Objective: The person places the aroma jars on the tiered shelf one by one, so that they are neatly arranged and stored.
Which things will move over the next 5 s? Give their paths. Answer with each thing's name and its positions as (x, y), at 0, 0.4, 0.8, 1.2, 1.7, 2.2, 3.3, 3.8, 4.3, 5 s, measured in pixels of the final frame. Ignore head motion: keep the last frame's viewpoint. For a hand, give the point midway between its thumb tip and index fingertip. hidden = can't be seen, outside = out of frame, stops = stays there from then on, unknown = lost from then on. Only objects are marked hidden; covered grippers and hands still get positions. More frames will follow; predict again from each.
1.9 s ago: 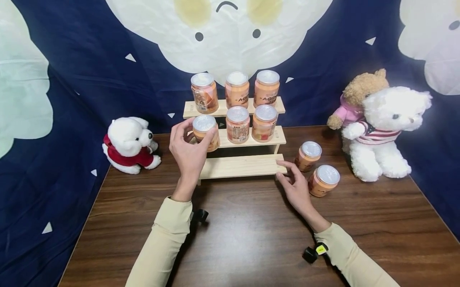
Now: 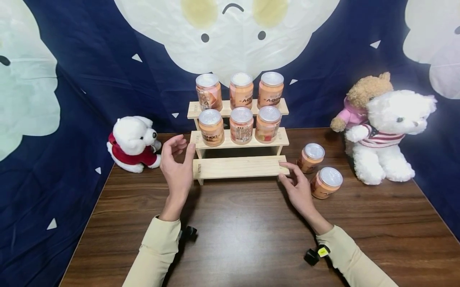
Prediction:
left hand: (181, 140) (176, 150) (178, 159) (183, 163) (189, 166) stops
right hand: (274, 170) (275, 170) (274, 170) (274, 170) (275, 170) (278, 170) (333, 173) (326, 180) stops

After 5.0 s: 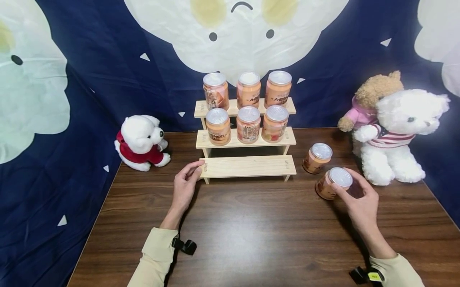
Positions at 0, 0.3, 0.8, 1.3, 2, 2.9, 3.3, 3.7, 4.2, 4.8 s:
orange aroma jar with silver lid: (334, 183) (333, 182) (318, 178) (291, 178) (263, 174) (242, 165) (237, 161) (233, 159) stops
right hand: (334, 177) (333, 176) (317, 172) (289, 171) (257, 167) (234, 158) (231, 155) (229, 153) (228, 152) (236, 153)

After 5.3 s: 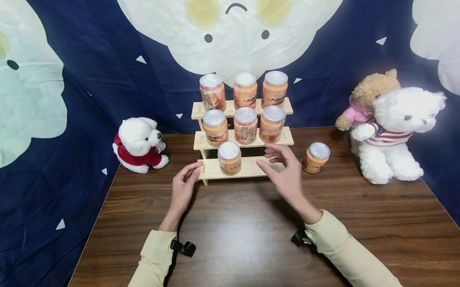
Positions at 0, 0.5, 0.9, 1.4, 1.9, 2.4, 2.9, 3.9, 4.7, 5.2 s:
orange aroma jar with silver lid: (316, 157) (316, 157) (316, 157) (316, 157) (316, 158) (316, 158) (315, 160) (289, 164) (269, 159) (264, 156)
right hand: (256, 153) (281, 150) (308, 146) (314, 147) (313, 150) (311, 150) (312, 152) (283, 155) (263, 150) (262, 150)

